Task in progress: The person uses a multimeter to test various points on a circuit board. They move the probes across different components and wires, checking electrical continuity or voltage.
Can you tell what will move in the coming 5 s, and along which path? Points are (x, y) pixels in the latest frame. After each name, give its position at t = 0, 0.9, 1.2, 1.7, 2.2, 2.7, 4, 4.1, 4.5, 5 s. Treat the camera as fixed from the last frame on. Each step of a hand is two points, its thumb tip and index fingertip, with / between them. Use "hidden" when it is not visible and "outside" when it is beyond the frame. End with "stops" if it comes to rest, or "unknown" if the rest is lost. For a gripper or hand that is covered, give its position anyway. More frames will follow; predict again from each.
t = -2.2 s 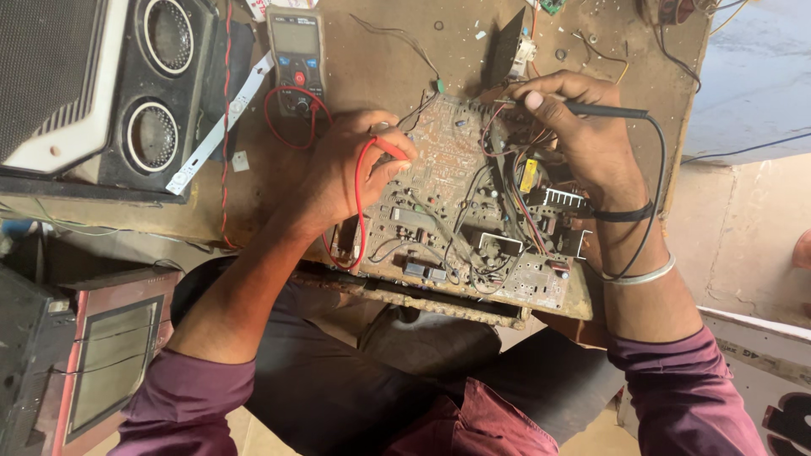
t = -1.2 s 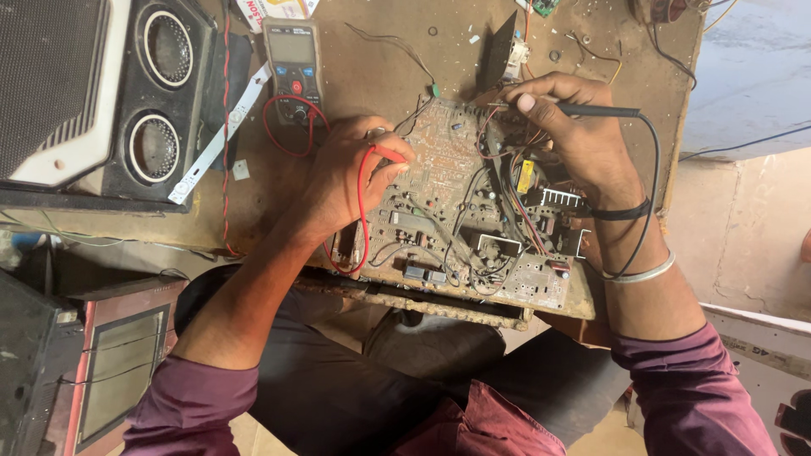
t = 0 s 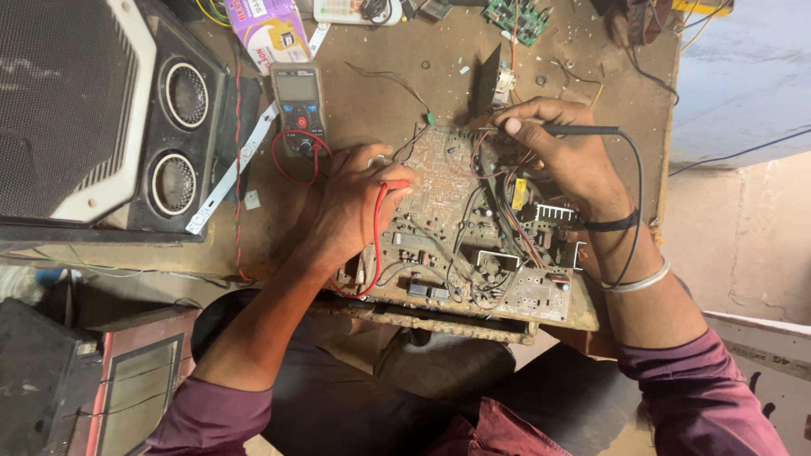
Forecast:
red multimeter probe: (398, 185) (388, 173) (317, 138) (305, 138) (373, 169) (386, 174) (387, 177) (387, 177) (388, 179) (394, 185)
left hand: (404, 193)/(410, 181) (405, 178)/(403, 161) (344, 139)/(349, 133) (322, 135)/(331, 131) (399, 179)/(393, 165) (400, 187)/(402, 175) (401, 188)/(403, 173) (404, 189)/(404, 174) (411, 190)/(407, 180) (414, 196)/(411, 183)

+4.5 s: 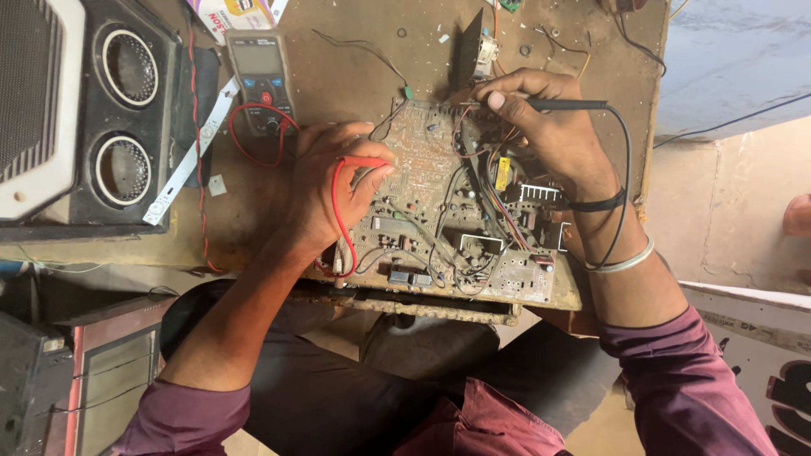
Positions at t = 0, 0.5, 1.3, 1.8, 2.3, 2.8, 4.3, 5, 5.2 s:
red multimeter probe: (365, 161) (371, 167) (382, 176) (381, 169) (373, 170) (374, 172) (402, 205) (443, 145) (440, 146)
left hand: (390, 173)/(385, 162) (393, 179)/(390, 165) (403, 187)/(398, 167) (397, 182)/(400, 158) (389, 185)/(389, 174) (393, 188)/(393, 178) (413, 198)/(434, 165) (454, 206)/(458, 138) (452, 207)/(455, 136)

